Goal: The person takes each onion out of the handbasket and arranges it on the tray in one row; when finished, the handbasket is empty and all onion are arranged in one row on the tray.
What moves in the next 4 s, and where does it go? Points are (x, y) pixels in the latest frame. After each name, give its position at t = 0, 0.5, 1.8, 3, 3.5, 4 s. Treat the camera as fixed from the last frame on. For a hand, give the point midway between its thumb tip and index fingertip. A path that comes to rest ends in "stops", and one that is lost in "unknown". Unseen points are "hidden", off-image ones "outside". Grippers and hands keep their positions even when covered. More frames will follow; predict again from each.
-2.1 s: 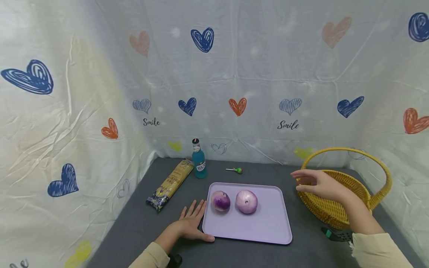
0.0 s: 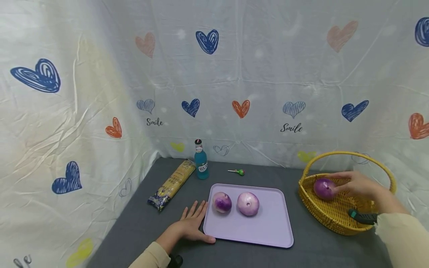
dark purple onion: (325, 189) (324, 189) (324, 186) (321, 186) (316, 185) (310, 188)
right hand: (329, 184) (325, 188) (323, 184) (321, 184) (314, 183) (309, 185)

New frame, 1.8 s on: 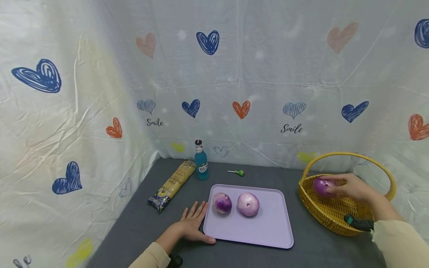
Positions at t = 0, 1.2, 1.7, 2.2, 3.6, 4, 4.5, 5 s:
dark purple onion: (324, 187) (321, 187) (316, 186) (310, 188) (289, 191) (287, 192) (280, 193) (274, 198)
right hand: (323, 185) (321, 184) (314, 184) (309, 186) (288, 190) (285, 191) (279, 193) (272, 197)

